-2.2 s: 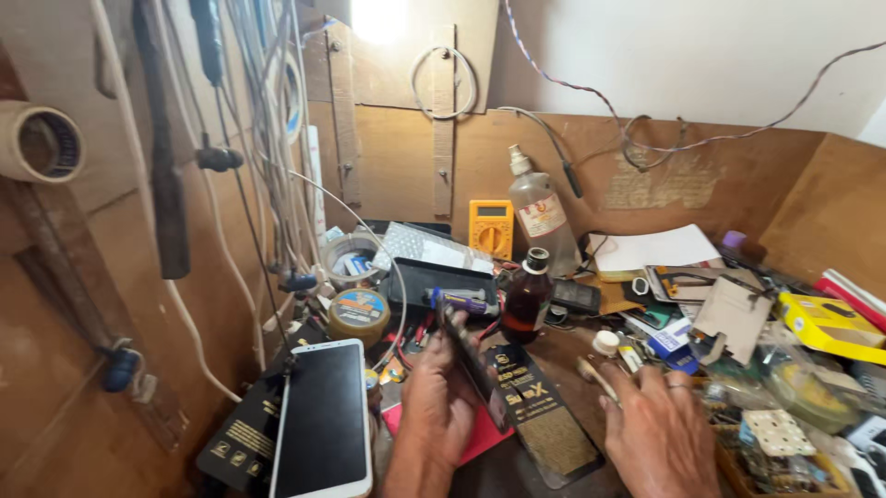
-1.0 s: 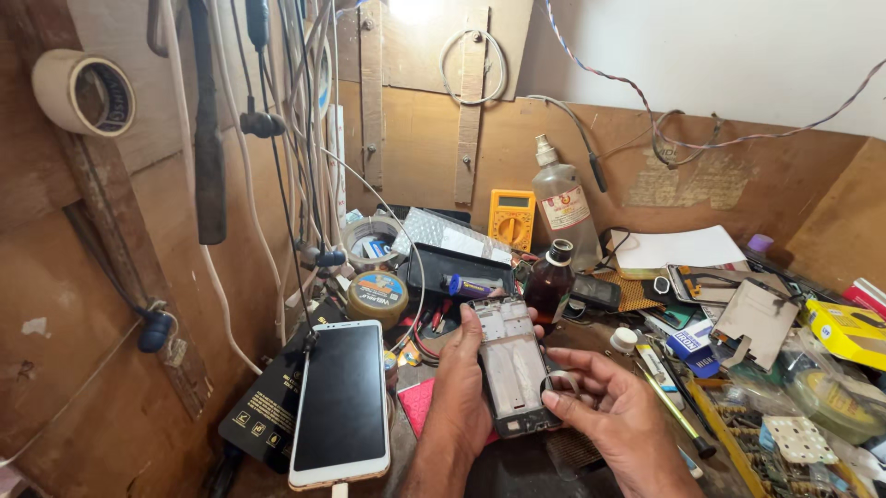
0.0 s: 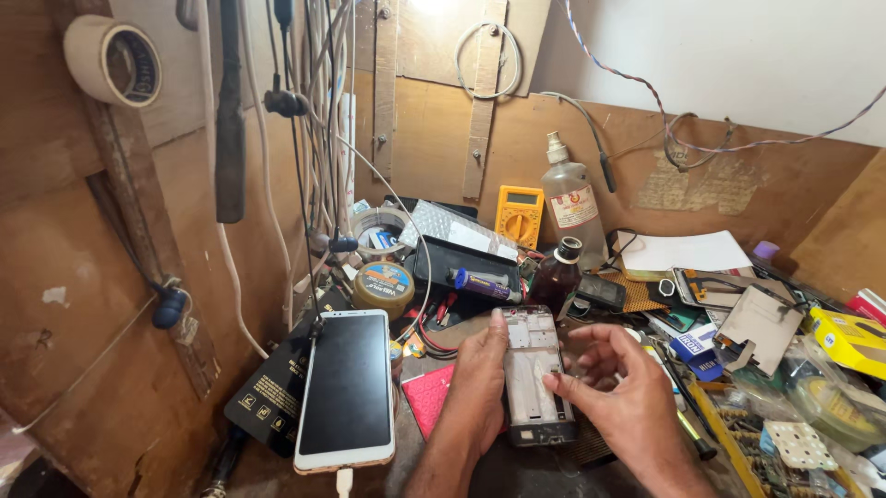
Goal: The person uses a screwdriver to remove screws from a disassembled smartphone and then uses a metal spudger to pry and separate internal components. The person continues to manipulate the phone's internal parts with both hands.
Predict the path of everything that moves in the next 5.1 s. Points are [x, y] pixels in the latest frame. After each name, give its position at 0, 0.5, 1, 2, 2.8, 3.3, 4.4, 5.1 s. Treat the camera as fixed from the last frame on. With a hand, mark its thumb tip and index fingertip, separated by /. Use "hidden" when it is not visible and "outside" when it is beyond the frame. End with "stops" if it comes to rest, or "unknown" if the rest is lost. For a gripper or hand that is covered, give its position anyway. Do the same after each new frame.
disassembled smartphone frame: [534, 375] [545, 377] [552, 380] [554, 381] [547, 375] [546, 378] [545, 379] [532, 370]
left hand: [496, 313]/[539, 331] [543, 386]/[551, 345] [551, 386]/[556, 350] [554, 389]/[558, 344] [557, 361]/[557, 348] [560, 362]/[560, 353] [559, 368]/[560, 355] [542, 356]/[547, 343]
right hand: [549, 378]/[568, 346] [566, 378]/[568, 372] [567, 381]/[570, 372] [562, 357]/[578, 325] [558, 345]/[575, 326] [556, 354]/[570, 324] [556, 347]/[574, 345] [572, 391]/[570, 352]

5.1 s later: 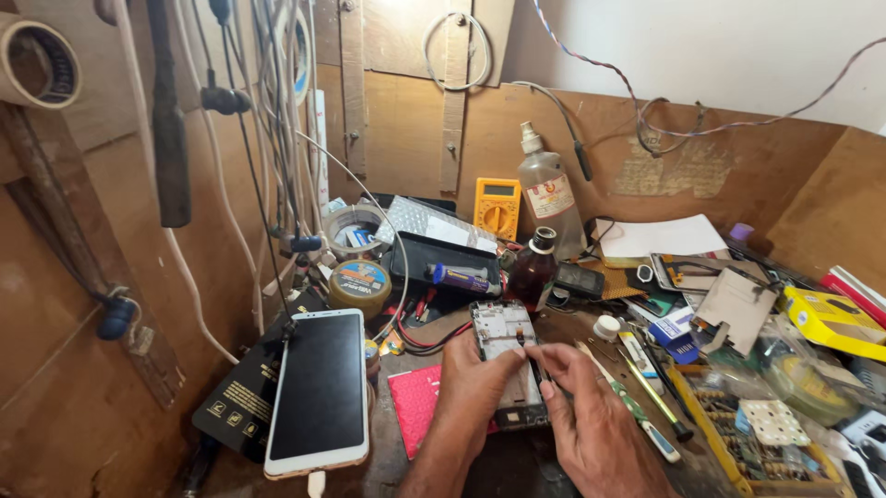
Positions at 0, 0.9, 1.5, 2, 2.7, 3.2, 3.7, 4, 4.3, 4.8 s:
disassembled smartphone frame: [509, 364] [510, 363] [515, 353] [523, 351] [516, 339] [489, 331] [492, 348] [495, 351] stops
green and white toothbrush: [629, 401] [629, 401] [629, 401] [629, 401] [629, 401] [629, 401] [629, 401] [631, 380] [560, 325] [501, 322]
left hand: [520, 349]/[524, 337] [515, 352]/[517, 329] [516, 345]/[503, 320] [510, 348]/[510, 317] [455, 301]/[499, 298] [440, 303]/[489, 292] [465, 306]/[495, 308] [496, 337]/[493, 302] stops
right hand: [549, 383]/[546, 345] [530, 389]/[539, 334] [578, 370]/[579, 342] [559, 377]/[561, 358] [547, 378]/[556, 347] [511, 391]/[523, 326] [626, 380]/[648, 377] [624, 385]/[646, 382] [565, 341]/[565, 313] [500, 340]/[494, 306]

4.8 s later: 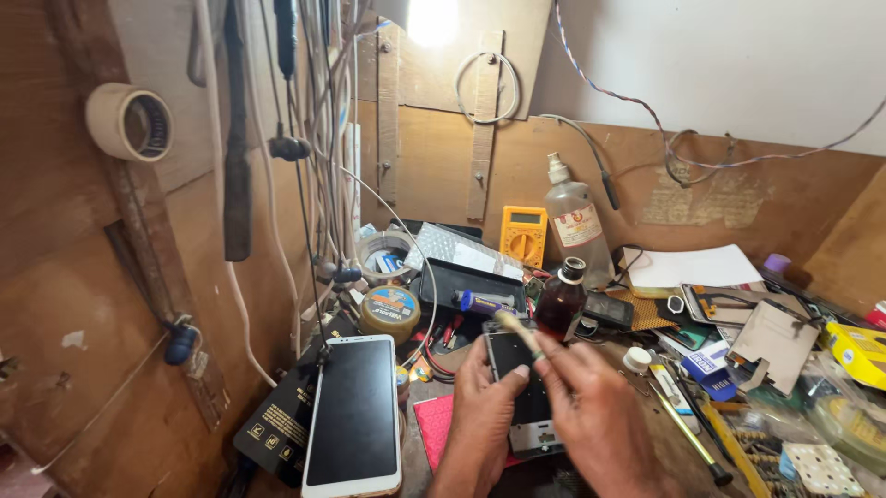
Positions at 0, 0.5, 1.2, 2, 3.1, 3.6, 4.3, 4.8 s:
disassembled smartphone frame: [523, 387] [516, 392] [514, 378] [510, 377] [564, 364] [564, 382] [618, 373] [625, 393]
green and white toothbrush: [540, 357] [526, 371] [609, 467] [669, 433] [680, 443] stops
left hand: [526, 372]/[518, 336] [523, 366]/[513, 334] [513, 362]/[509, 332] [499, 351]/[500, 329] [540, 362]/[539, 337] [538, 372]/[543, 346] [541, 355]/[538, 344] [556, 399]/[536, 356]
right hand: [531, 371]/[525, 335] [541, 378]/[539, 344] [607, 477]/[601, 433] [660, 440]/[669, 411] [563, 460]/[571, 424] [581, 397]/[582, 399] [634, 375]/[639, 372] [649, 410]/[676, 367]

